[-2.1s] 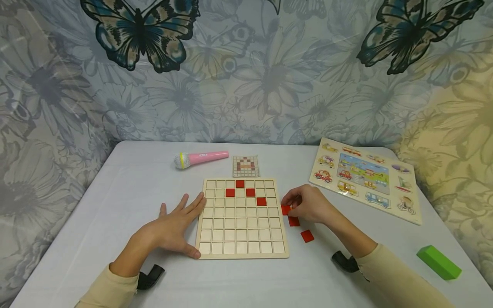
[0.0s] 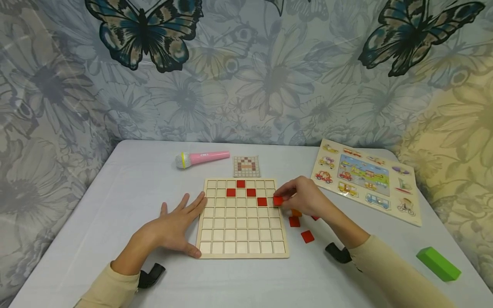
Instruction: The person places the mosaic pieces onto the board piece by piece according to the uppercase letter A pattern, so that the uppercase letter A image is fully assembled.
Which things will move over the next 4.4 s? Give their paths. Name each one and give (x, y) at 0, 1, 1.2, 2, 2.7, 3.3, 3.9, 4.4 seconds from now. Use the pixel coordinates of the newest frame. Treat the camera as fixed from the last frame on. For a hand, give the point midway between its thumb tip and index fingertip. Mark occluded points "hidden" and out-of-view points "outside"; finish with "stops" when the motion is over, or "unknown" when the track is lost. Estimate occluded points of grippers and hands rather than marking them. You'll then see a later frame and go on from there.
red square mosaic tile: (278, 201) (248, 197) (240, 199) (222, 202) stops
right hand: (284, 202) (255, 200) (248, 201) (228, 204) (227, 204) (229, 205) (247, 199) (267, 207)

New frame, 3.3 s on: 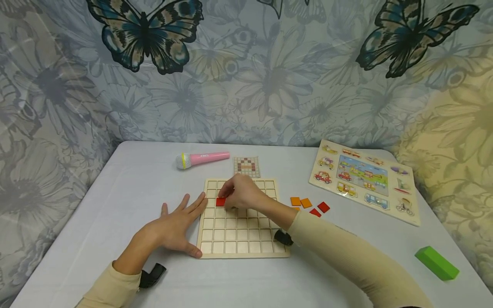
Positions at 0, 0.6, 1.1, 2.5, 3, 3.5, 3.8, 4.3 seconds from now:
right hand: (228, 205) (247, 199) (267, 207) (301, 225) (302, 229) (303, 229) (302, 228) (298, 222)

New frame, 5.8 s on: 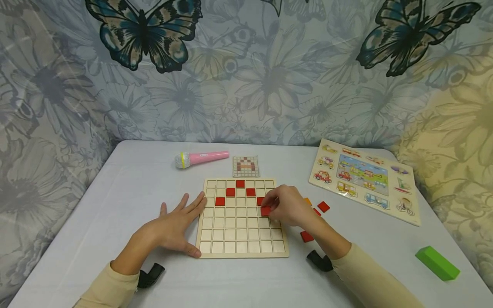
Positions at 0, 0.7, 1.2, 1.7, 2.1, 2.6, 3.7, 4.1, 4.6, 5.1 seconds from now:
red square mosaic tile: (307, 236) (307, 236) (307, 236) (307, 236) (307, 236) hidden (305, 235) (303, 233) (295, 227) (278, 219)
right hand: (274, 212) (270, 213) (270, 213) (271, 213) (283, 220) (304, 232) (313, 238) (312, 236) (304, 229) (284, 221)

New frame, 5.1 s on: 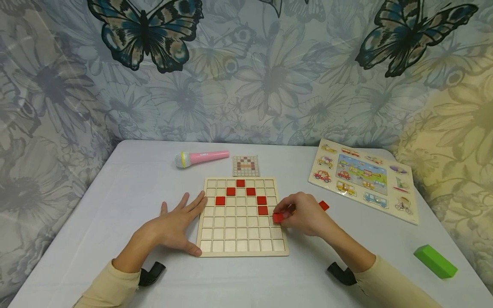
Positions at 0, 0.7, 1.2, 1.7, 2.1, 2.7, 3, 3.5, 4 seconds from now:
red square mosaic tile: (278, 218) (247, 207) (231, 208) (221, 210) stops
right hand: (284, 220) (256, 210) (239, 212) (229, 213) (227, 214) (227, 214) (227, 213) (244, 207) (285, 203)

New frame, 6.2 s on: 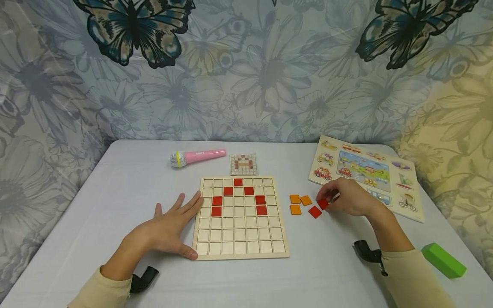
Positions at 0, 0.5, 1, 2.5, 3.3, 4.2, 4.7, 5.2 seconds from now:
red square mosaic tile: (323, 204) (322, 200) (317, 197) (274, 212) (264, 220) stops
right hand: (329, 206) (327, 203) (321, 199) (281, 215) (270, 224) (270, 224) (279, 211) (302, 202)

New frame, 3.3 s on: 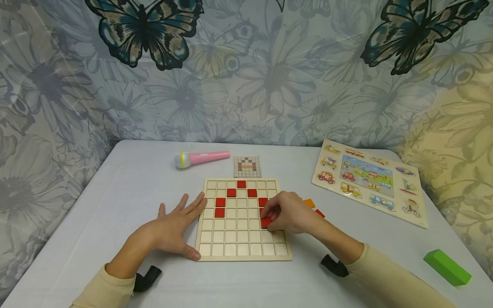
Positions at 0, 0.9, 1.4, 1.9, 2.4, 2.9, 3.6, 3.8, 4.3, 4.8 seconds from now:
red square mosaic tile: (320, 214) (320, 214) (320, 214) (320, 214) (320, 214) (317, 216) (316, 217) (316, 216) (311, 215) (300, 213)
right hand: (273, 227) (273, 226) (282, 213) (306, 205) (321, 214) (324, 218) (323, 218) (323, 218) (318, 217) (308, 214)

